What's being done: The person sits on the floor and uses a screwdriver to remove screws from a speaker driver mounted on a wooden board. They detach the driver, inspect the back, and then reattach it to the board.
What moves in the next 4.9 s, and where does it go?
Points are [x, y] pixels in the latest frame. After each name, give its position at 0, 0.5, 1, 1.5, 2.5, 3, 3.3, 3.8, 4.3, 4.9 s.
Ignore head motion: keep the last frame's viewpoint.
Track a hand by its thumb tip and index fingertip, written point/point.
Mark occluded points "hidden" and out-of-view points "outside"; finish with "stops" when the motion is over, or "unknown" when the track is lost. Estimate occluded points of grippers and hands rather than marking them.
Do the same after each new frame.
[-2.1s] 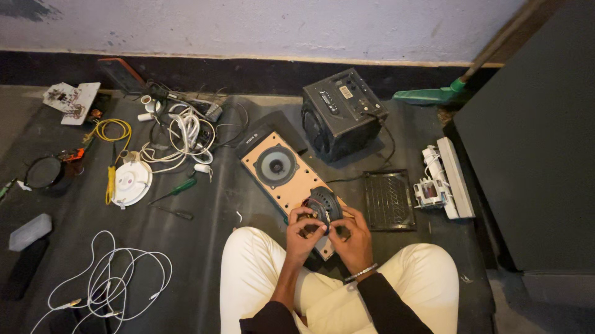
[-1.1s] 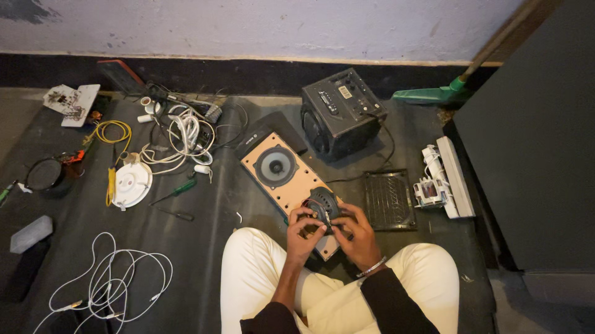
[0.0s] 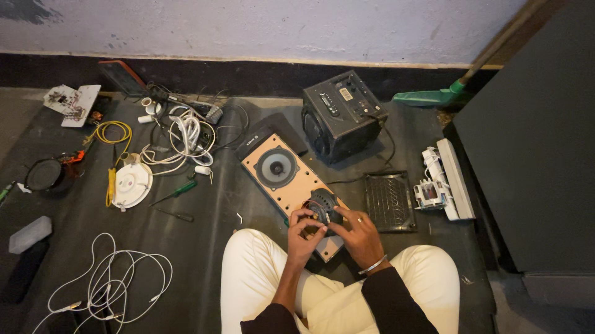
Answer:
left hand: [325, 229]/[321, 226] [324, 228]/[321, 225] [325, 229]/[321, 226] [323, 229]/[318, 225] [320, 225]/[296, 204] [322, 222]/[316, 211] [319, 221]/[313, 212] [318, 221]/[314, 213] [317, 220]/[302, 208] [296, 219]/[297, 207]
right hand: [342, 231]/[332, 223] [342, 233]/[333, 222] [329, 234]/[334, 215] [328, 234]/[339, 208] [347, 218]/[350, 206] [346, 218]/[348, 208] [344, 219]/[347, 210] [343, 220]/[346, 210] [341, 220]/[344, 208] [336, 233]/[329, 218]

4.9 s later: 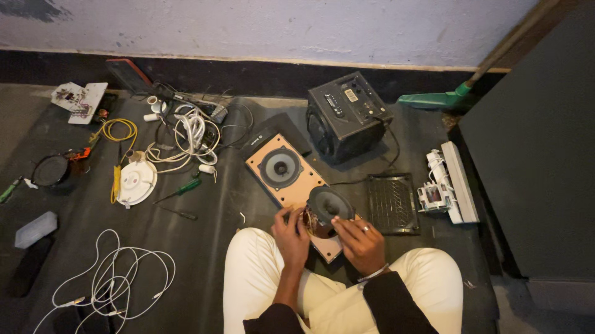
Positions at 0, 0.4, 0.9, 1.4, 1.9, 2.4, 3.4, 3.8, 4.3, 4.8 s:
left hand: [301, 219]/[301, 208] [286, 221]/[291, 212] [299, 216]/[292, 211] [299, 217]/[297, 213] [299, 215]/[296, 216] [312, 218]/[299, 214] [313, 220]/[300, 214] [312, 220]/[300, 211] [312, 220]/[299, 211] [305, 218]/[299, 212]
right hand: [340, 233]/[334, 218] [331, 243]/[322, 233] [326, 244]/[332, 212] [325, 246]/[341, 208] [323, 250]/[345, 211] [320, 250]/[348, 204] [325, 248]/[348, 204] [324, 248]/[348, 209] [324, 248]/[347, 208] [333, 243]/[347, 211]

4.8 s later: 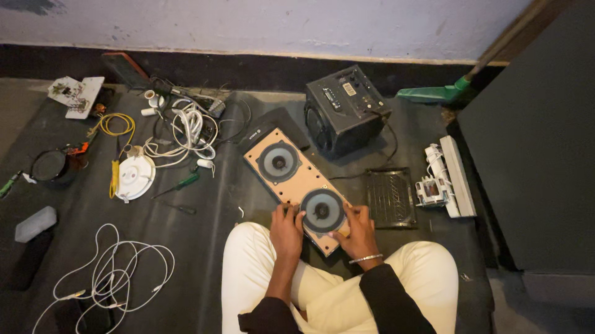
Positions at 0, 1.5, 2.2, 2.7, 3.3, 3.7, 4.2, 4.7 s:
left hand: [302, 213]/[296, 206] [326, 241]/[301, 203] [326, 239]/[303, 204] [327, 239]/[302, 204] [323, 226]/[303, 203] stops
right hand: [330, 237]/[344, 205] [333, 248]/[356, 196] [332, 234]/[353, 195] [335, 233]/[352, 196] [335, 234]/[353, 197] [334, 233]/[353, 198] [327, 248]/[354, 200] [330, 245]/[356, 202]

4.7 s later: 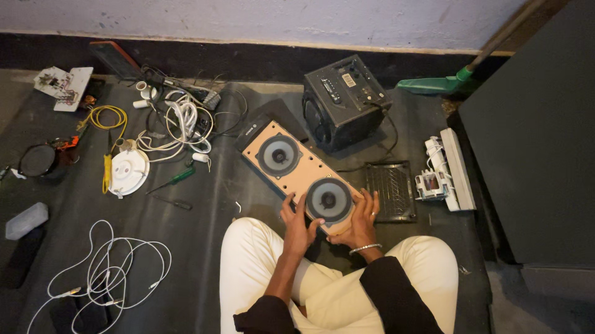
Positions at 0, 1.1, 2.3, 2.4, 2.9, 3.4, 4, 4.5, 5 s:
green-handled screwdriver: hidden [301, 225] [301, 225] [301, 225] [296, 219] [322, 210] [361, 197] [343, 205] [328, 219]
left hand: [323, 221]/[305, 194] [286, 203]/[280, 192] [277, 203]/[282, 196] [274, 204]/[278, 196] [281, 203]/[285, 194] [285, 198]/[287, 192] [312, 205]/[313, 199] [313, 205]/[316, 201] [312, 203]/[322, 201]
right hand: [329, 237]/[356, 195] [328, 237]/[357, 190] [315, 236]/[312, 228] [311, 238]/[305, 226] [299, 233]/[295, 224] [300, 234]/[296, 224] [356, 200]/[359, 191] [344, 211]/[345, 202] [325, 224]/[325, 213]

